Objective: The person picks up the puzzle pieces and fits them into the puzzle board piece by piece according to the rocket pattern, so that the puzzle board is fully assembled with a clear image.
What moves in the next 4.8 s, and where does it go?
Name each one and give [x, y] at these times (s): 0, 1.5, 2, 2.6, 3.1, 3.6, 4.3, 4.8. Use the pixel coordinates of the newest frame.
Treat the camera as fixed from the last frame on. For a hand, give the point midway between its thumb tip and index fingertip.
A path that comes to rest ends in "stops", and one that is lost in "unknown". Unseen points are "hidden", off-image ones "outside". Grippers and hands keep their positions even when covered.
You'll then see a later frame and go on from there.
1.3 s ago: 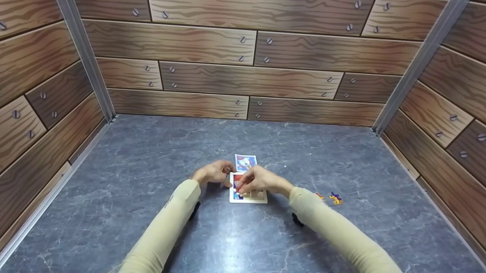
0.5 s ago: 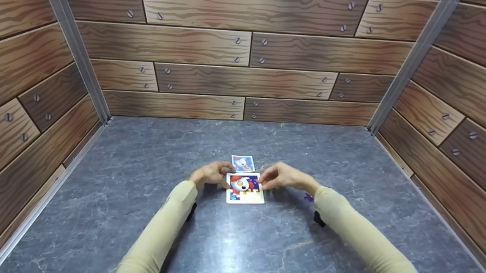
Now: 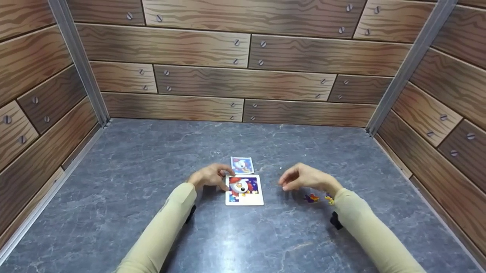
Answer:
purple and red puzzle piece: [312, 198] [310, 198] [309, 198] [307, 194] [300, 194] [289, 192] [275, 189] [262, 192]
right hand: [288, 189] [314, 200] [314, 201] [313, 196] [305, 193] [293, 190] [280, 189] [270, 191]

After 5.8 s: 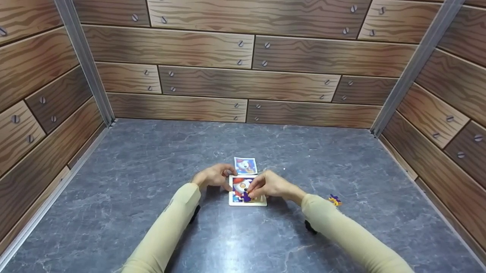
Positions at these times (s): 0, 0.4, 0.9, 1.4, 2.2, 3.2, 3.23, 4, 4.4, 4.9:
right hand: [255, 197] [256, 197] [256, 198] [256, 199] [263, 192] [295, 191] [296, 191] [320, 191] [331, 195] [340, 200]

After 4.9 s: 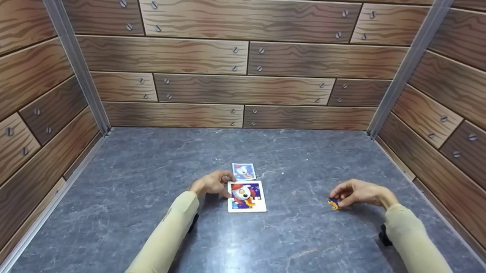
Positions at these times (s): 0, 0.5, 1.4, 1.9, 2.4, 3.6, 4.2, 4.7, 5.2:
yellow and purple puzzle piece: [335, 203] [336, 204] [334, 199] [327, 197] [314, 197] [286, 196] [276, 196] [270, 197] [263, 200]
right hand: [339, 203] [339, 207] [338, 202] [329, 197] [316, 196] [290, 196] [280, 196] [274, 197] [268, 199]

